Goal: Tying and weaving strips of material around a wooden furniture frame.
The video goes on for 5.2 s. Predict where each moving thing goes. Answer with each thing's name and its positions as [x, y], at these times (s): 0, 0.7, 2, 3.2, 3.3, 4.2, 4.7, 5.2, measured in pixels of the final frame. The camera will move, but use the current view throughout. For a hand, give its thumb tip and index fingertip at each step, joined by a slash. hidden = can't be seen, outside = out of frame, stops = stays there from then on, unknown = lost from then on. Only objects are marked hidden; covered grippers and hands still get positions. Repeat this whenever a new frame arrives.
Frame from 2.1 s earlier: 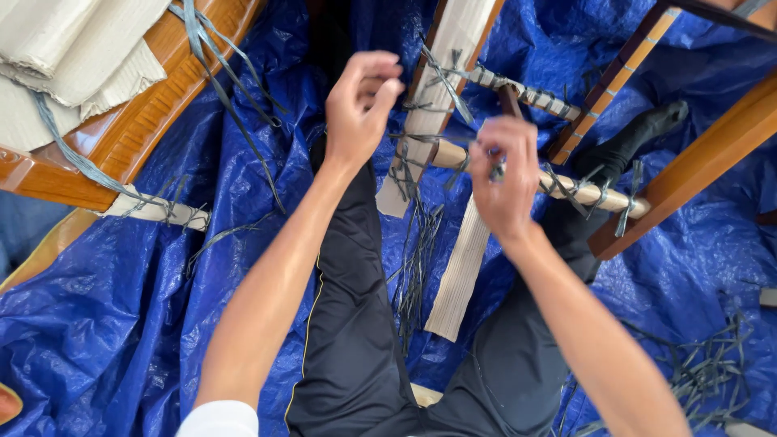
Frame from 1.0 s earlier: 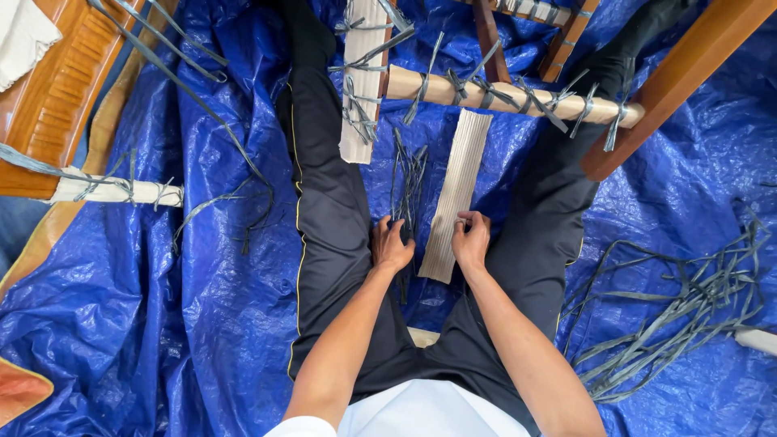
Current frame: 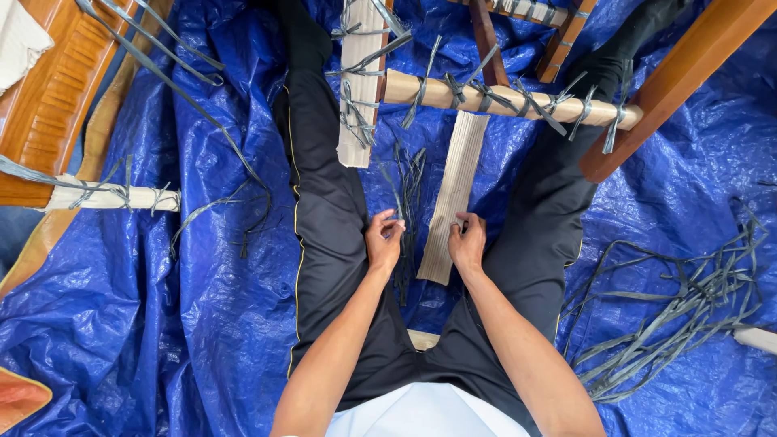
gray plastic tie strip: [396, 206] [425, 225] [410, 223] [352, 132] [354, 134] [344, 145] [343, 133] [343, 137]
left hand: [401, 223]/[394, 214] [426, 236]/[423, 234] [407, 208]/[418, 209] [320, 110]/[320, 108] [322, 118]/[319, 108] [337, 147]/[330, 141] [339, 133]/[332, 134] [330, 129]/[335, 132]
right hand: [456, 224]/[460, 214] [428, 220]/[427, 219] [412, 233]/[404, 234] [397, 150]/[383, 138] [391, 153]/[379, 139] [358, 154]/[339, 137] [352, 146]/[343, 132] [352, 151]/[354, 144]

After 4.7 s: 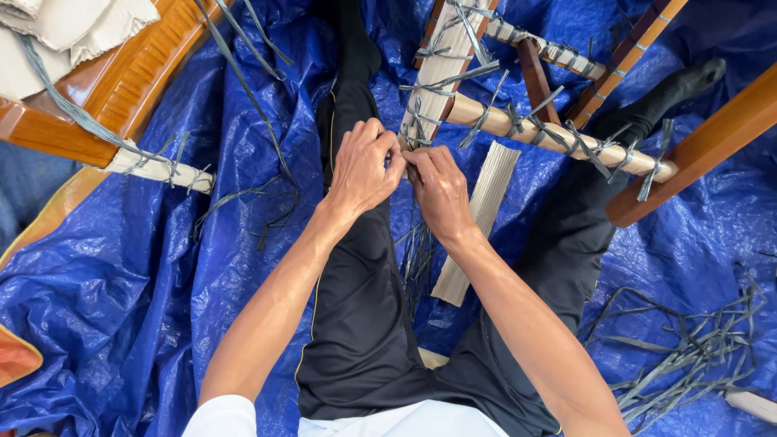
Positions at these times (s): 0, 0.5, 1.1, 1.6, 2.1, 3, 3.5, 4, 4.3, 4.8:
gray plastic tie strip: [404, 155] [401, 158] [402, 160] [398, 166] [393, 159] [388, 167] [394, 162] [399, 162] [403, 158] [405, 155]
left hand: [399, 155]/[392, 155] [385, 148]/[389, 151] [385, 153]/[386, 151] [396, 165]/[396, 160] [383, 134]/[384, 136] [380, 141]/[387, 135] [391, 166]/[391, 155] [391, 162]/[388, 155] [391, 154]/[398, 144] [394, 155]/[398, 145]
right hand: [410, 170]/[407, 156] [411, 175]/[418, 169] [414, 172]/[419, 168] [402, 174]/[403, 161] [420, 181]/[402, 165] [396, 162]/[398, 159] [400, 171]/[395, 160] [406, 165]/[404, 156] [411, 162]/[408, 157] [404, 161]/[410, 154]

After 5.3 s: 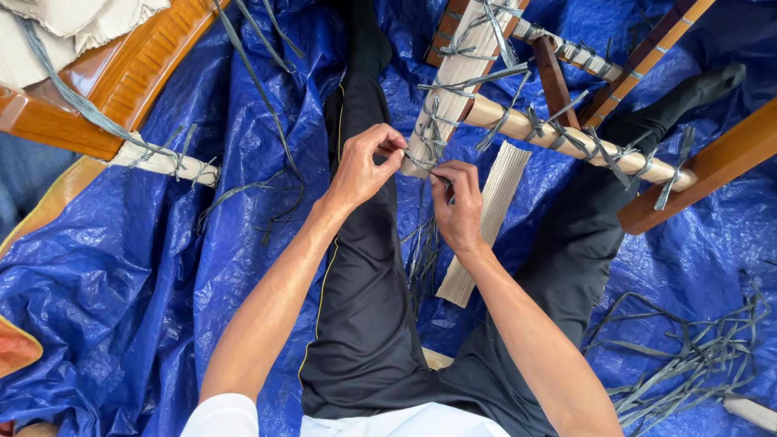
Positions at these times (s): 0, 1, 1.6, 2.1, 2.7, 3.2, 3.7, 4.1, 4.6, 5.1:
gray plastic tie strip: hidden hidden [452, 246] [453, 247] [461, 251] [610, 91] outside outside outside outside
left hand: [403, 152]/[403, 143] [429, 252]/[425, 238] [449, 244]/[450, 240] [450, 255]/[446, 247] [451, 267]/[446, 262] [410, 167]/[412, 167] outside outside outside outside
right hand: [433, 177]/[437, 172] [473, 240]/[469, 240] [460, 242]/[454, 242] [461, 239]/[453, 243] [475, 232]/[464, 237] [655, 83]/[630, 93] outside outside outside outside

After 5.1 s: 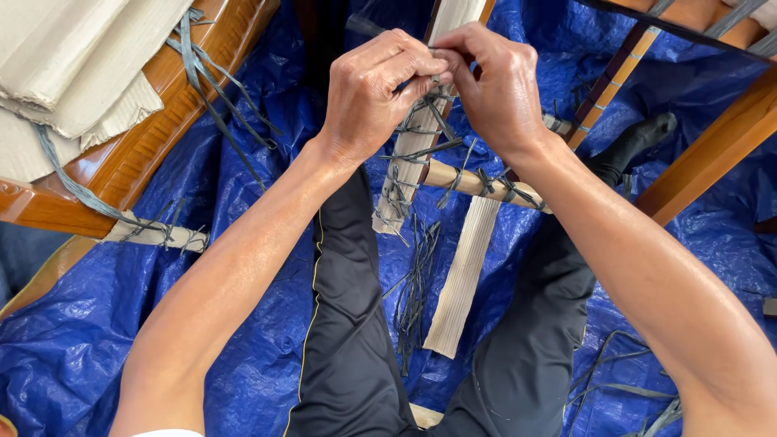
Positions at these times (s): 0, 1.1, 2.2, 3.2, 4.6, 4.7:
gray plastic tie strip: [437, 53] [435, 37] [416, 30] [442, 40] [441, 38] [437, 32]
left hand: [442, 77]/[436, 67] [434, 21]/[441, 50] [423, 32]/[405, 48] [434, 45]/[435, 33] [438, 47]/[427, 47] [437, 51]/[425, 52]
right hand: [443, 49]/[445, 37] [444, 65]/[441, 48] [423, 30]/[433, 30] [448, 13]/[454, 10] [448, 41]/[443, 57] [443, 35]/[448, 56]

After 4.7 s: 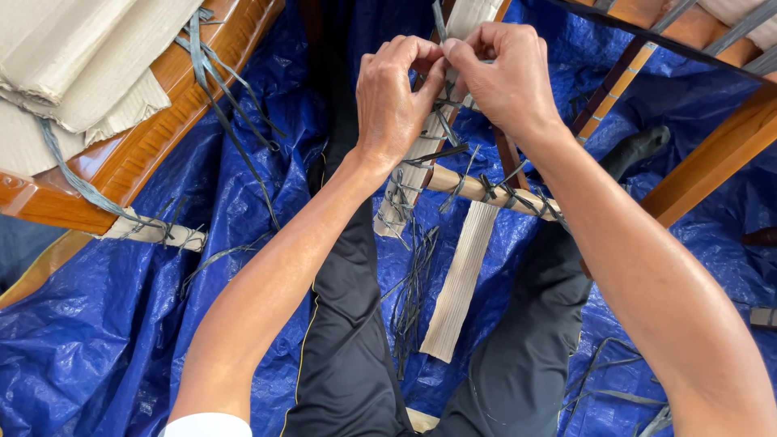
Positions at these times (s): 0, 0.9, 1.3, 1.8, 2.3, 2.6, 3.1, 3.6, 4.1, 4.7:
gray plastic tie strip: [444, 44] [449, 55] [455, 61] hidden hidden hidden hidden [468, 73] stops
gray plastic tie strip: hidden hidden hidden hidden hidden [407, 285] [445, 300] [448, 264] [443, 269] [484, 273]
curved gray-green strip scrap: [215, 256] [215, 256] [215, 256] [215, 256] [215, 256] [215, 256] [215, 256] [215, 256] [234, 237] hidden
left hand: [447, 63]/[436, 63] [431, 63]/[423, 60] [420, 71]/[415, 67] [401, 272]/[401, 265] [398, 295]/[391, 285] [409, 290]/[400, 282] [437, 321]/[442, 318] [352, 251]/[355, 244] [221, 264]/[222, 258] [430, 299]/[420, 281]
right hand: [452, 48]/[456, 68] [462, 37]/[473, 47] [489, 43]/[494, 47] [446, 296]/[447, 293] [446, 287]/[444, 288] [444, 287]/[439, 288] [446, 282]/[434, 288] [453, 277]/[442, 289] [443, 281]/[439, 293] [487, 279]/[475, 286]

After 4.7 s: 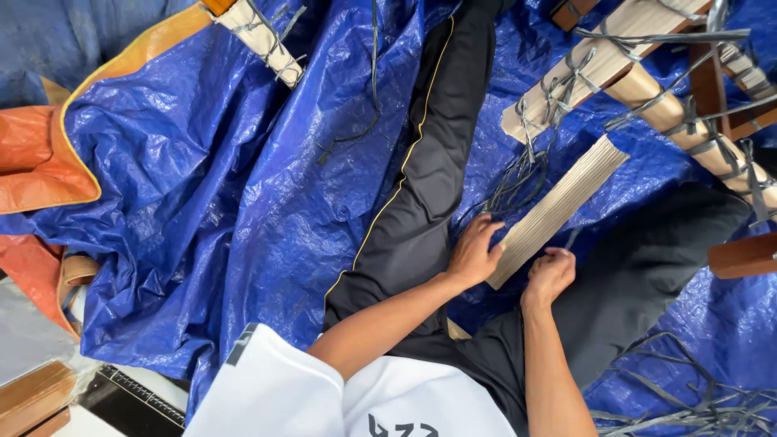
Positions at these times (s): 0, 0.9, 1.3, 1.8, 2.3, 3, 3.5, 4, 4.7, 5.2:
gray plastic tie strip: [569, 244] outside outside outside outside outside outside outside outside outside
left hand: [502, 245]/[500, 223] outside outside outside outside outside outside outside outside outside
right hand: [570, 251]/[552, 252] outside outside outside outside outside outside outside outside outside

